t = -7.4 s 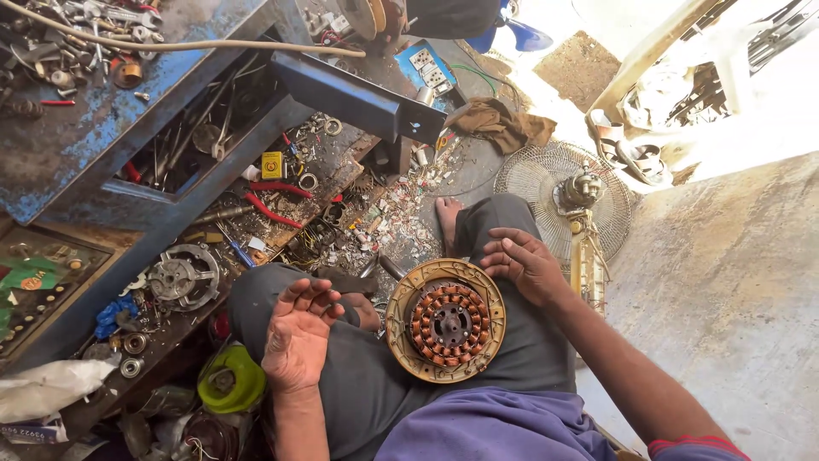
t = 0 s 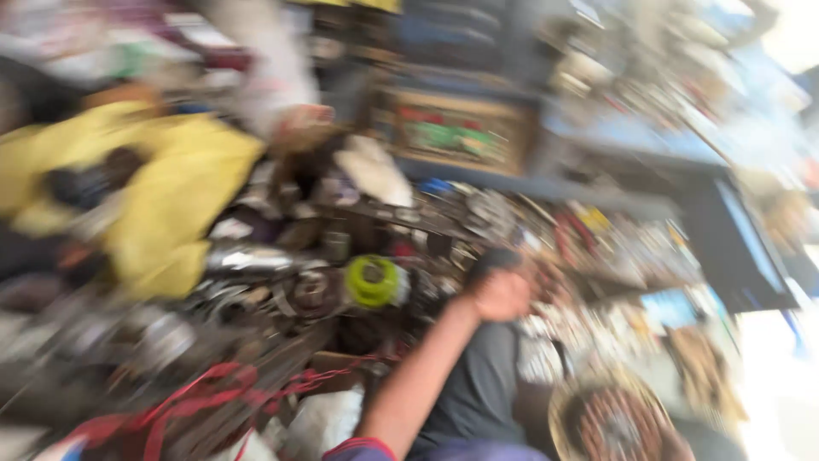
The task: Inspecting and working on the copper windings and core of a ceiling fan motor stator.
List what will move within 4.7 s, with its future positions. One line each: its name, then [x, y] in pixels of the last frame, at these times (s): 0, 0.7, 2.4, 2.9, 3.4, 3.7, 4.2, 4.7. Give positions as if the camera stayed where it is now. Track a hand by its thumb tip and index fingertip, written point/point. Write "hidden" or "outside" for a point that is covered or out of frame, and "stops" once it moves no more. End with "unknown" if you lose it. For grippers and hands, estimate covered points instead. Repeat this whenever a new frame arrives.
ceiling fan stator with copper windings in round beige housing: [614, 423] [595, 429] [568, 423] [561, 408] [566, 408] [567, 407] [590, 424] [595, 425]
left hand: [521, 265]/[556, 278] [555, 259]/[581, 272] [566, 373]/[570, 372] [559, 359]/[565, 367] [562, 357]/[565, 366] [562, 363]/[562, 368] [586, 373]/[588, 379] [588, 374]/[591, 383]
right hand: [648, 431]/[620, 414] [656, 420]/[626, 399] outside unknown

